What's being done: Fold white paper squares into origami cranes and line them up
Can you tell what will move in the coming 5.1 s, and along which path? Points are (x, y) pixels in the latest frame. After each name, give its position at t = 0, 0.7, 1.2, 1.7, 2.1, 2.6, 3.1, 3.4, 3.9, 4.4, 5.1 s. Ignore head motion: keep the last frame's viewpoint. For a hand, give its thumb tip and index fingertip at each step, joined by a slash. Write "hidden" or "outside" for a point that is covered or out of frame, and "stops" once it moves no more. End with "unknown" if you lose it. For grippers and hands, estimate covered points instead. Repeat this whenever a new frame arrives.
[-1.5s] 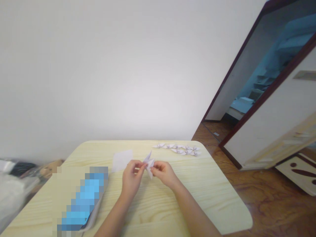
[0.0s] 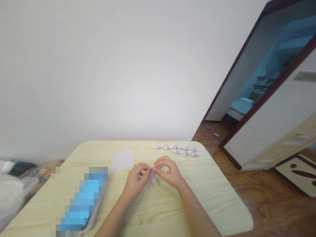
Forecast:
partly folded white paper crane: (153, 176) (155, 179) (163, 176) (155, 169) (154, 170) (154, 167) stops
left hand: (151, 170)/(151, 171) (153, 171)/(153, 175) (156, 177)/(160, 174) (153, 174)/(155, 171) (152, 172)/(152, 171) (152, 171)/(152, 165) (151, 171)/(151, 167) (150, 171)/(152, 168) stops
right hand: (155, 169)/(155, 168) (158, 163)/(157, 162) (161, 161)/(159, 163) (159, 167)/(158, 160) (157, 169)/(156, 164) (159, 164)/(158, 160) (155, 170)/(155, 164) (155, 169)/(154, 165) (154, 169)/(155, 169) stops

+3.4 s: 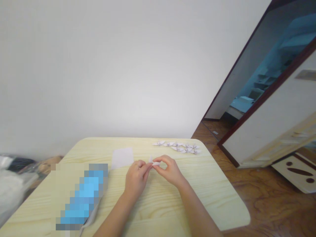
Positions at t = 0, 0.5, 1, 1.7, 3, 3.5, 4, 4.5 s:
left hand: (150, 167)/(152, 165) (152, 168)/(153, 166) (150, 167)/(152, 167) (151, 167)/(151, 167) (148, 165)/(149, 166) (144, 160)/(144, 161) (149, 164)/(150, 163) (149, 165)/(148, 164)
right hand: (155, 166)/(154, 162) (154, 166)/(155, 165) (154, 166)/(156, 167) (156, 165)/(158, 167) (161, 163)/(160, 164) (156, 167)/(153, 161) (154, 164)/(152, 165) (155, 163)/(154, 162)

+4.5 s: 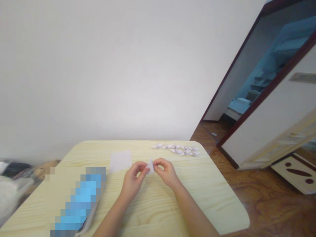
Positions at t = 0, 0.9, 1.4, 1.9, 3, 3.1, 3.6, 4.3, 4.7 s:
partly folded white paper crane: (151, 167) (148, 168) (150, 168) (150, 176) (149, 166) (149, 166) (151, 166) (151, 166) (150, 172)
left hand: (148, 169)/(146, 167) (147, 168)/(148, 166) (149, 169)/(150, 169) (151, 171)/(151, 173) (149, 170)/(147, 168) (150, 170)/(147, 166) (150, 170)/(147, 169) (150, 170)/(149, 170) (149, 170)/(149, 172)
right hand: (153, 166)/(153, 166) (152, 167)/(152, 165) (151, 167)/(150, 167) (151, 166)/(151, 168) (149, 172)/(151, 169) (151, 171)/(153, 166) (152, 170)/(155, 166) (154, 168)/(154, 168) (152, 170)/(152, 171)

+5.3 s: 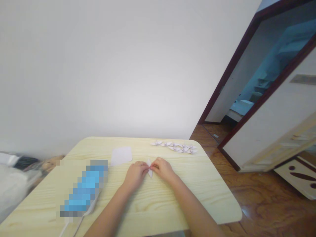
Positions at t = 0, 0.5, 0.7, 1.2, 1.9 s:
left hand: (148, 170)/(151, 170) (147, 169)/(149, 169) (146, 166)/(147, 168) (147, 165)/(148, 163) (145, 174)/(152, 162)
right hand: (152, 168)/(151, 168) (153, 167)/(151, 168) (153, 165)/(152, 166) (152, 164)/(153, 163) (156, 176)/(149, 170)

